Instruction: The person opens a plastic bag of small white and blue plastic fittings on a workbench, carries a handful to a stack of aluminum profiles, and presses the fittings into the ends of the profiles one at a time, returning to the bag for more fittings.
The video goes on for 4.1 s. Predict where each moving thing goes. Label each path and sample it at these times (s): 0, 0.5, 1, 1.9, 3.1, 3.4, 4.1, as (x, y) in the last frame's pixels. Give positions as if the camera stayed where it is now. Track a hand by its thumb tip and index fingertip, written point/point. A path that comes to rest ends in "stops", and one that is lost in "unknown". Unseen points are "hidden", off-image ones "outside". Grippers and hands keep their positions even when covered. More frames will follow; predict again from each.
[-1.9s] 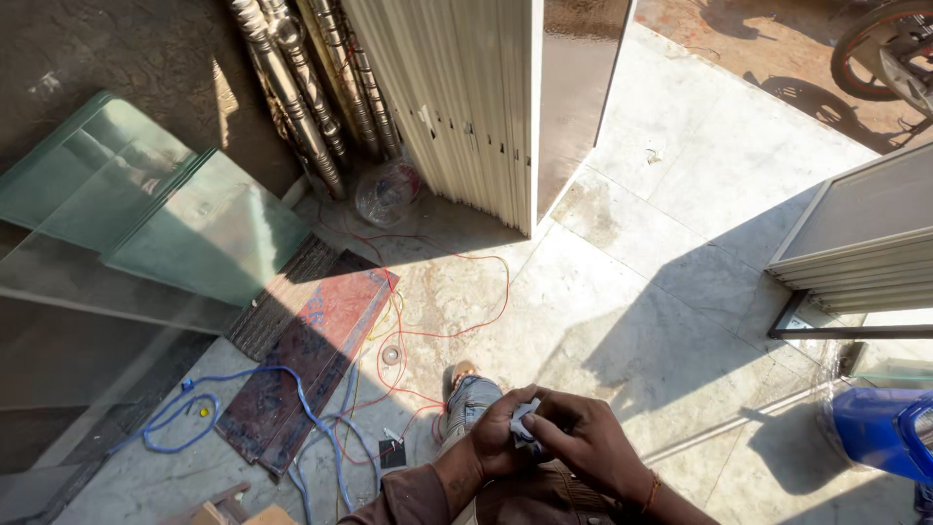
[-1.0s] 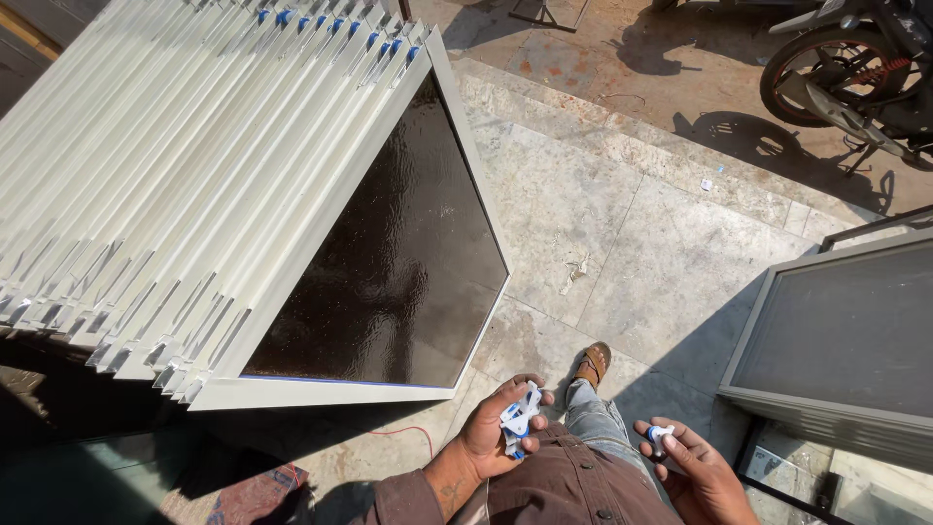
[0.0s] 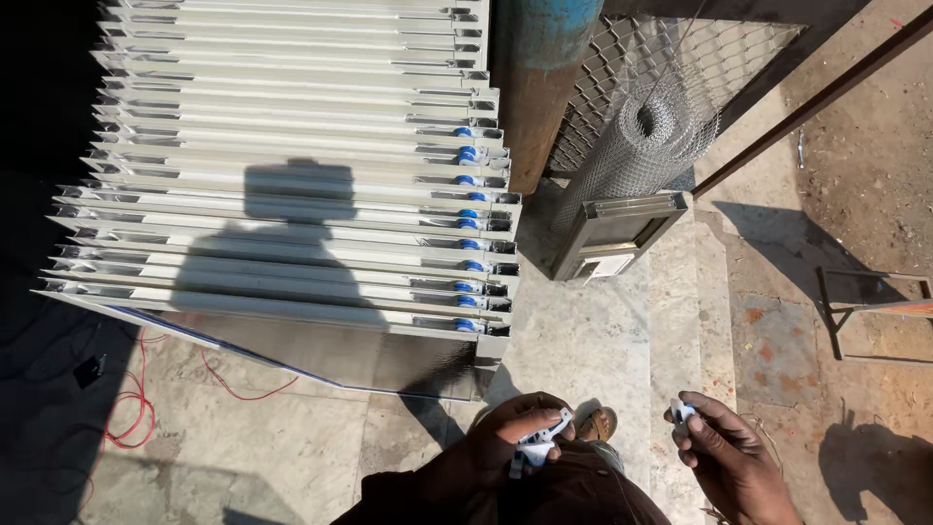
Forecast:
handful of white and blue fittings: (536, 442) (571, 398) (579, 346) (554, 188) (546, 195) (543, 199) (535, 184)
white fitting with blue roller: (682, 414) (610, 167) (469, 102) (440, 115) (448, 105) (459, 99) (451, 109)
left hand: (548, 412)/(563, 416) (550, 375)/(558, 365) (570, 342)/(563, 328) (555, 169)/(545, 165) (547, 176)/(536, 169) (538, 177)/(529, 172) (526, 162)/(520, 158)
right hand: (699, 428)/(685, 403) (632, 172)/(610, 156) (484, 100)/(457, 95) (462, 127)/(426, 127) (452, 100)/(437, 97) (476, 101)/(445, 106) (456, 108)/(449, 103)

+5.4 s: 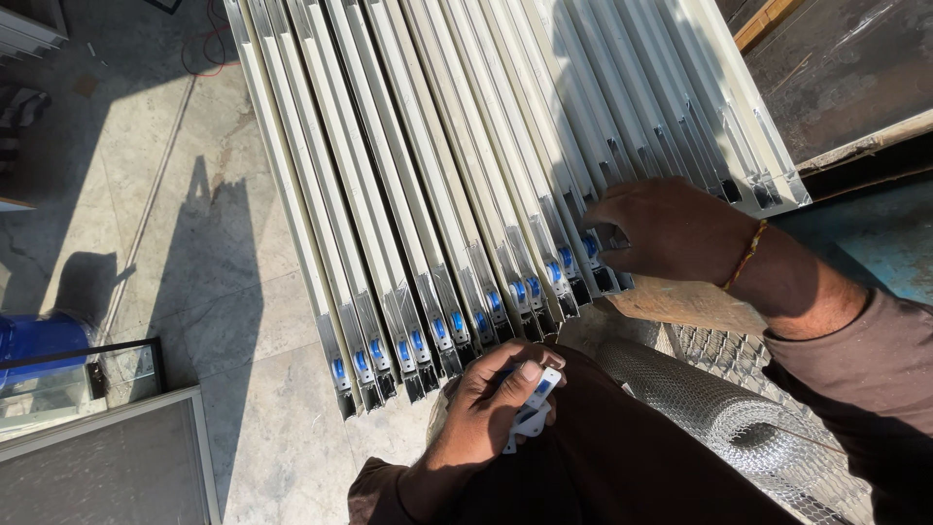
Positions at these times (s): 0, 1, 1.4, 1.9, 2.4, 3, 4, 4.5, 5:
handful of white and blue fittings: (532, 404) (539, 391) (539, 391) (535, 389) (541, 387) (558, 400) (572, 417) (567, 413) (567, 410)
white fitting with blue roller: hidden (621, 273) (615, 236) (611, 246) stops
white fitting with blue roller: hidden hidden hidden hidden hidden (548, 344) (631, 216) stops
left hand: (533, 367)/(556, 367) (535, 336)/(553, 339) (534, 343)/(553, 345) (532, 342)/(553, 342) (539, 339)/(558, 341) (561, 350)/(556, 297) (592, 385)/(604, 323) (589, 384)/(616, 357) (591, 376)/(615, 355)
right hand: (599, 261)/(584, 220) (630, 284)/(627, 254) (600, 253)/(610, 236) (623, 259)/(605, 233) (611, 258)/(605, 231) (577, 376)/(562, 325) (636, 238)/(642, 223) (639, 239)/(625, 208) (634, 236)/(621, 206)

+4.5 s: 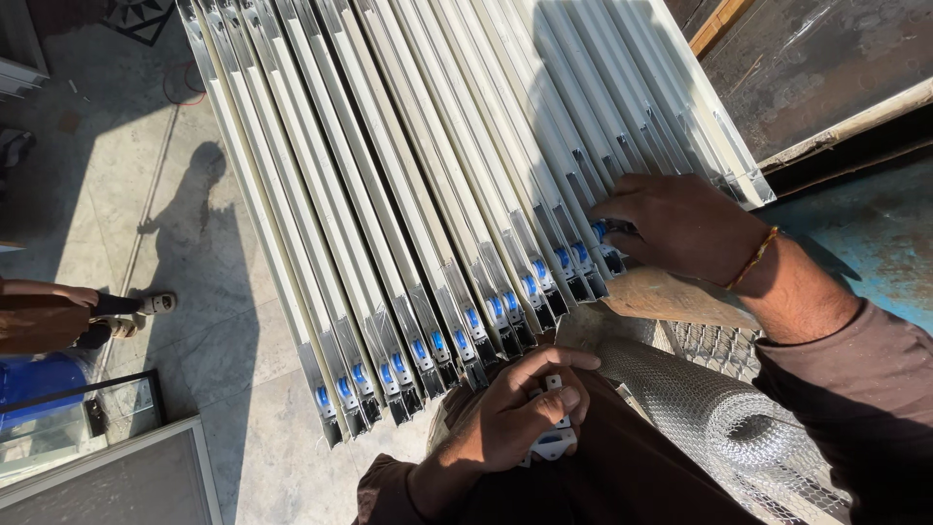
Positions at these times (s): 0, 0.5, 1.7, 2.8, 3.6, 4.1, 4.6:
handful of white and blue fittings: (551, 424) (551, 422) (557, 402) (550, 395) (556, 400) (558, 391) (563, 397)
white fitting with blue roller: hidden hidden (632, 261) (610, 209) stops
white fitting with blue roller: hidden hidden hidden hidden hidden (573, 374) (643, 195)
left hand: (570, 394)/(597, 365) (571, 387)/(595, 363) (566, 337)/(571, 361) (572, 360)/(571, 374) (561, 344)/(572, 370) (549, 339)/(566, 357) (560, 340)/(571, 361)
right hand: (612, 245)/(596, 215) (607, 243)/(592, 214) (636, 272)/(663, 283) (624, 216)/(619, 194) (613, 214)/(598, 186) (572, 404)/(567, 364) (663, 208)/(664, 189)

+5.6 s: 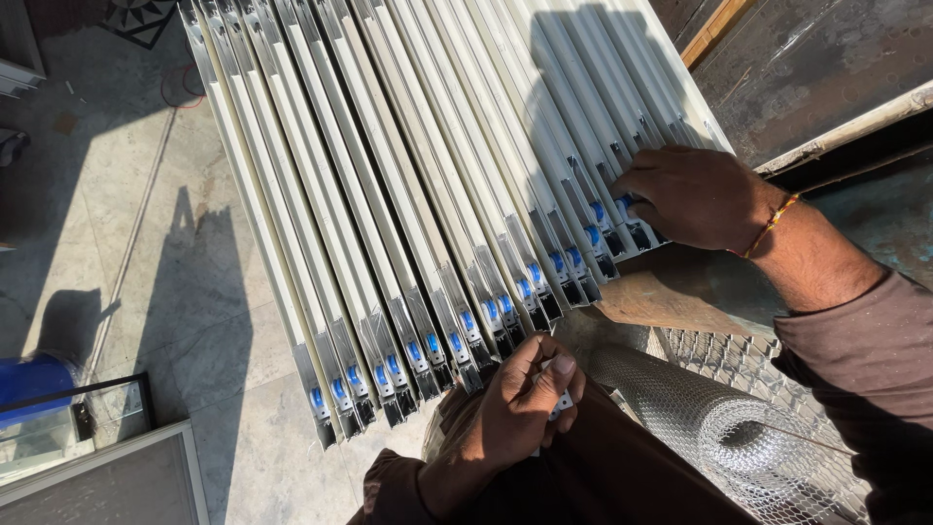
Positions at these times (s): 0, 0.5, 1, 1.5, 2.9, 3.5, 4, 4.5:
handful of white and blue fittings: (558, 401) (559, 399) (559, 399) (559, 394) (561, 401) (568, 422) (559, 418) (556, 414)
white fitting with blue roller: hidden hidden hidden hidden (623, 332) (654, 184) (646, 194) (648, 189)
left hand: (565, 354)/(571, 374) (568, 353)/(571, 374) (569, 355)/(571, 371) (564, 344)/(572, 366) (580, 358)/(577, 379) (598, 431)/(602, 432) (577, 431)/(593, 415) (577, 424)/(593, 414)
right hand: (636, 213)/(622, 190) (635, 223)/(614, 193) (637, 220)/(621, 200) (635, 217)/(622, 198) (636, 342)/(632, 316) (645, 197)/(642, 181) (651, 203)/(641, 180) (657, 204)/(640, 176)

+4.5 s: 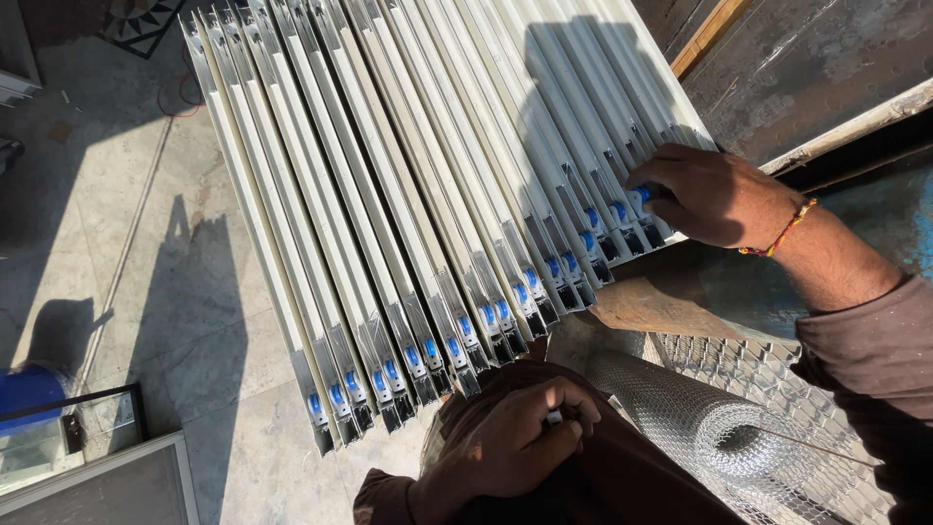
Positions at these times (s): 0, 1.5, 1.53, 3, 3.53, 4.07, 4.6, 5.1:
handful of white and blue fittings: (554, 419) (540, 427) (541, 426) (547, 405) (542, 403) (541, 411) (548, 397) hidden
white fitting with blue roller: hidden hidden hidden hidden hidden hidden (548, 392) (693, 177)
left hand: (575, 429)/(590, 418) (545, 365)/(574, 362) (544, 365)/(574, 360) (587, 387)/(596, 392) (580, 384)/(589, 388) (537, 349)/(560, 357) (581, 384)/(565, 329) (609, 428)/(615, 403)
right hand: (650, 211)/(634, 184) (598, 436)/(594, 393) (583, 443)/(583, 400) (672, 199)/(658, 179) (657, 204)/(639, 175) (615, 373)/(612, 333) (557, 419)/(541, 374) (706, 193)/(689, 162)

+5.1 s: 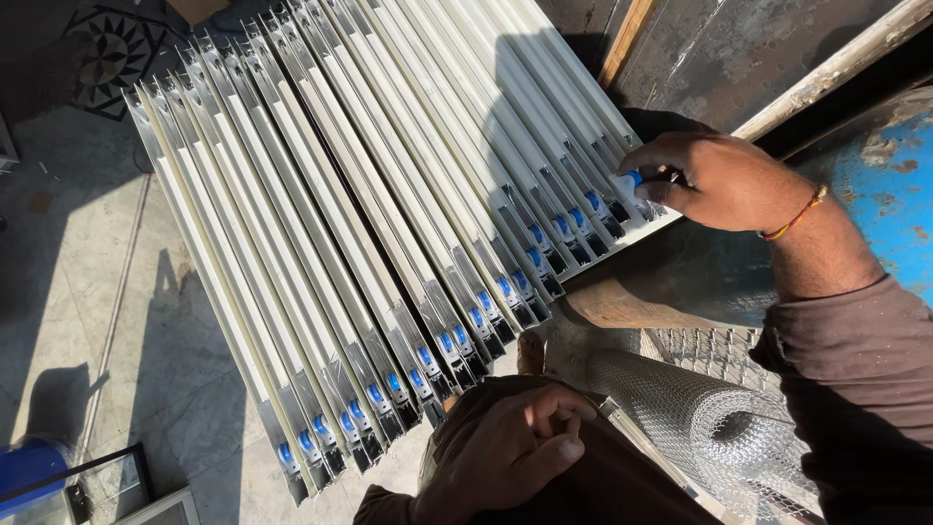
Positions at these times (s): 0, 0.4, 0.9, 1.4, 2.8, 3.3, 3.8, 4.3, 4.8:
white fitting with blue roller: (628, 184) (599, 181) stops
white fitting with blue roller: hidden hidden hidden (480, 420) (645, 173) (635, 173) (632, 181) (631, 176) (640, 168)
left hand: (573, 443)/(582, 414) (569, 425)/(577, 410) (562, 422)/(569, 402) (434, 343)/(496, 350) (567, 403)/(573, 378) (573, 425)/(575, 402) (574, 431)/(577, 407) (579, 449)/(578, 417) (496, 515)/(502, 475)
right hand: (644, 197)/(624, 169) (608, 192)/(590, 170) (605, 196)/(589, 174) (552, 331)/(552, 311) (641, 184)/(638, 162) (626, 188)/(618, 169) (628, 184)/(607, 166) (627, 179)/(604, 163) (668, 159)/(627, 125)

